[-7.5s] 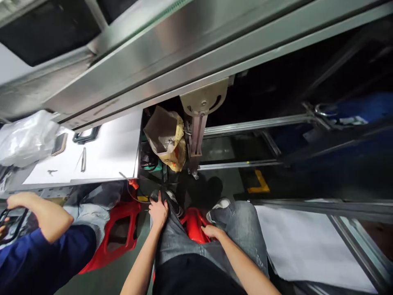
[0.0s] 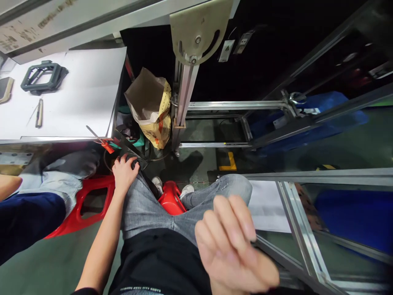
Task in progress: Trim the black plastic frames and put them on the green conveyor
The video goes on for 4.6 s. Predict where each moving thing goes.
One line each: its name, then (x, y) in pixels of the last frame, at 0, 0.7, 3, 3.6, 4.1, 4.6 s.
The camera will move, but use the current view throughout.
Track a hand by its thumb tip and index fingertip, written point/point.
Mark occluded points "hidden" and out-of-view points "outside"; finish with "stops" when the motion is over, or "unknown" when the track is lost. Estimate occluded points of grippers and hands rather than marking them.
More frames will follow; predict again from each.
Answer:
right hand: (245, 238)/(247, 228) (239, 214)/(236, 205) unknown

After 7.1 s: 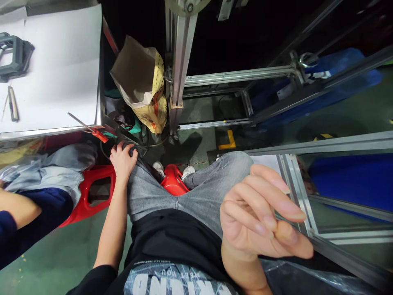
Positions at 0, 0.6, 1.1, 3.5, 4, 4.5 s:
right hand: (278, 228)/(278, 190) (263, 220)/(283, 190) (271, 219)/(281, 192) unknown

